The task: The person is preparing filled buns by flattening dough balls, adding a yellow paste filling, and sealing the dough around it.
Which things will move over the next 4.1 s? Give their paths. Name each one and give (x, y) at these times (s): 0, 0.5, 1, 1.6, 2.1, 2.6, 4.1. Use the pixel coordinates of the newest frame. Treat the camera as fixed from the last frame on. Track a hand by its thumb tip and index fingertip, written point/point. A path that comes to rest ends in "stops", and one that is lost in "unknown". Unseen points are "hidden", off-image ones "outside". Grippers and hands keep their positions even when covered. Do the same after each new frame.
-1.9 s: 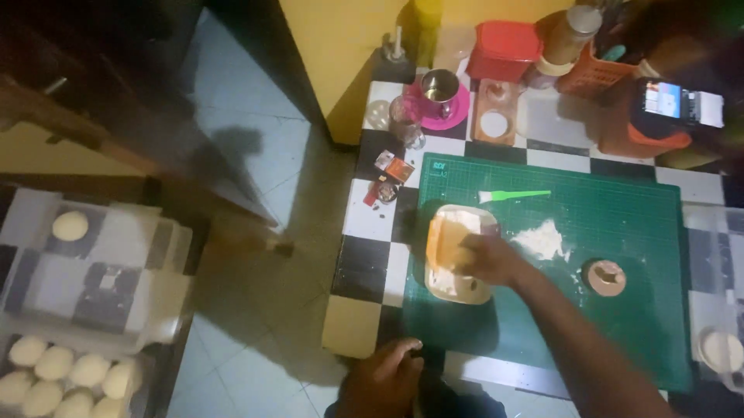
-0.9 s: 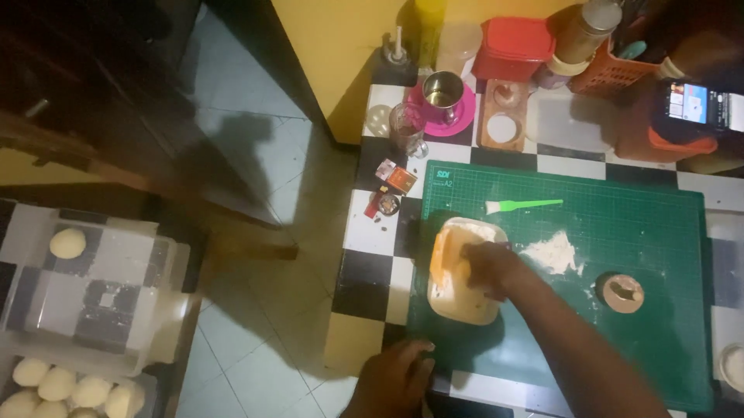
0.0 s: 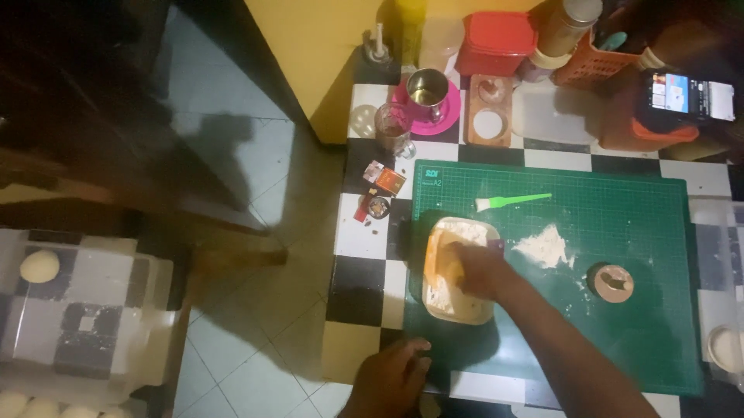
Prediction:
pale dough piece: (453, 269) (528, 292) (575, 306) (575, 312) (576, 318) (564, 327) (564, 327)
round wooden press with handle: (613, 282) (613, 282) (613, 282) hidden hidden (602, 286) (563, 300)
left hand: (428, 355)/(429, 347) (496, 363)/(497, 349) (586, 303)/(588, 293) (574, 300)/(574, 295) (575, 308)/(577, 301) (572, 304)/(582, 293) (569, 300)/(576, 285)
right hand: (464, 278)/(453, 250) (520, 297)/(512, 260) (564, 308)/(554, 281) (578, 300)/(570, 291) (579, 298)/(572, 289) (600, 288)/(605, 279) (559, 301)/(557, 290)

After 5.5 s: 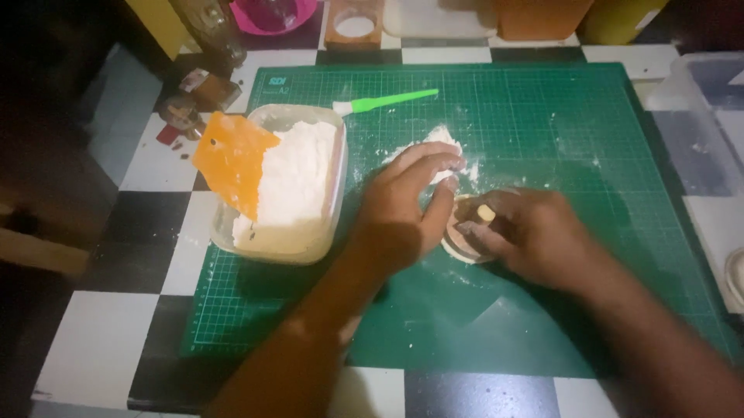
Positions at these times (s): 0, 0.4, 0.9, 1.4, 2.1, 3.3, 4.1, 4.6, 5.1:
round wooden press with handle: (477, 228) (485, 222) (476, 227) (475, 224) (484, 211) (468, 234) (493, 217) (483, 221) (478, 226)
right hand: (473, 230)/(466, 217) (484, 226)/(473, 208) (477, 234)/(469, 217) (477, 235)/(469, 215) (480, 217)/(476, 198) (466, 235)/(462, 222) (496, 216)/(487, 206) (481, 226)/(474, 208) (480, 232)/(471, 211)

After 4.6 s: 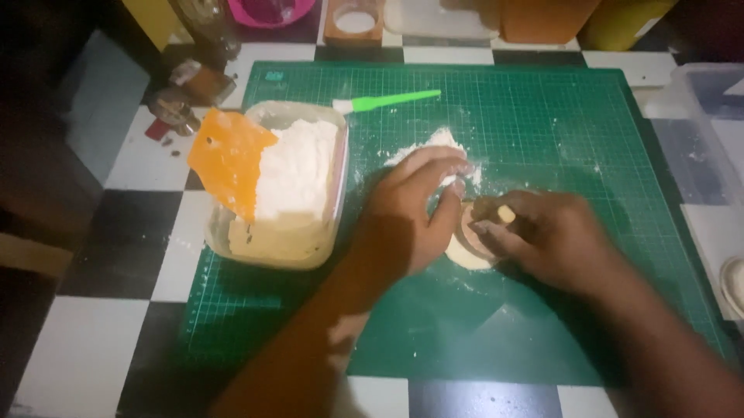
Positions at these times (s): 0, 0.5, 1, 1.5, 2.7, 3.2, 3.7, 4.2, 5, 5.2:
pale dough piece: (465, 253) (465, 253) (465, 253) (483, 220) (473, 230) (470, 224) (462, 233) (468, 241) (461, 236) (470, 222)
round wooden press with handle: (489, 229) (484, 234) (556, 186) (560, 179) stops
right hand: (484, 232)/(477, 213) (482, 239)/(473, 217) (548, 183)/(552, 181) (509, 237)/(485, 224) (481, 263)/(482, 254) (474, 265)/(474, 245) (479, 256)/(481, 258) (470, 261)/(463, 246) (474, 262)/(456, 241) (477, 257)/(464, 237)

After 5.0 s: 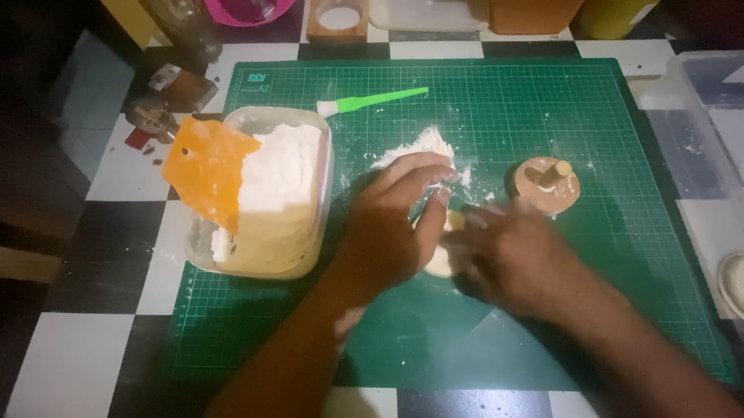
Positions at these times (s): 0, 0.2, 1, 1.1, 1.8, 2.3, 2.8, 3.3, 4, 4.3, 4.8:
pale dough piece: (443, 247) (452, 232) (452, 253) (451, 234) (452, 249) (462, 247) (459, 234) (452, 234) (453, 239) (455, 226) (443, 248)
right hand: (463, 266)/(445, 245) (467, 260)/(454, 240) (464, 259)/(450, 245) (467, 261)/(450, 239) (469, 229)/(451, 207) (483, 246)/(481, 237) (496, 264)/(485, 249) (478, 267)/(479, 266) (485, 273)/(480, 264) (475, 269)/(461, 244) (484, 269)/(465, 255)

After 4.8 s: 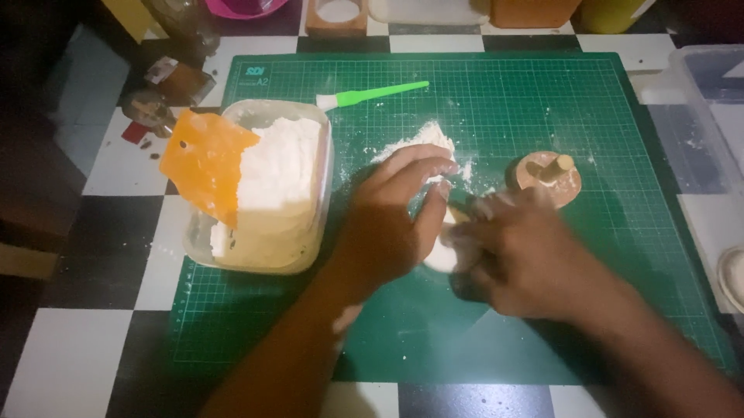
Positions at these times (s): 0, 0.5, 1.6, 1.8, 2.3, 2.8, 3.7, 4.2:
round wooden press with handle: (548, 179) (548, 179) (466, 233) (503, 202) (471, 224) (456, 232) (485, 230) (539, 188)
right hand: (484, 265)/(465, 250) (479, 261)/(467, 247) (469, 230)/(461, 215) (509, 196)/(499, 194) (467, 224)/(459, 204) (452, 237)/(456, 228) (485, 229)/(479, 212) (533, 185)/(542, 171)

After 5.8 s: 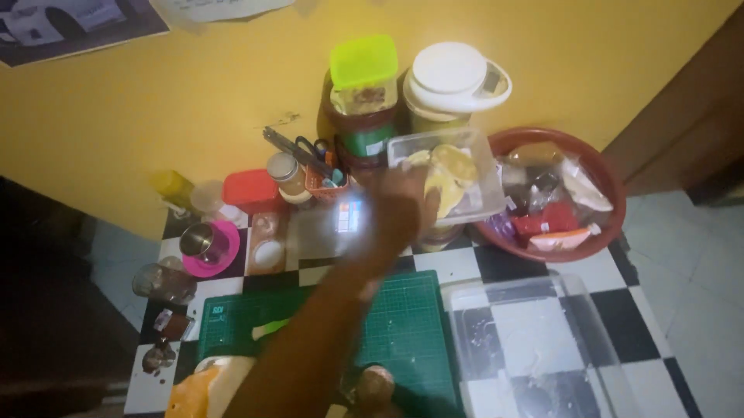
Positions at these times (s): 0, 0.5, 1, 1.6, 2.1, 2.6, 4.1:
round yellow liner: (439, 189) (436, 198) (367, 239) (292, 417) outside outside outside
left hand: (435, 195)/(425, 176) (423, 148)/(416, 156) (333, 253)/(327, 271) outside/(273, 416) outside outside outside

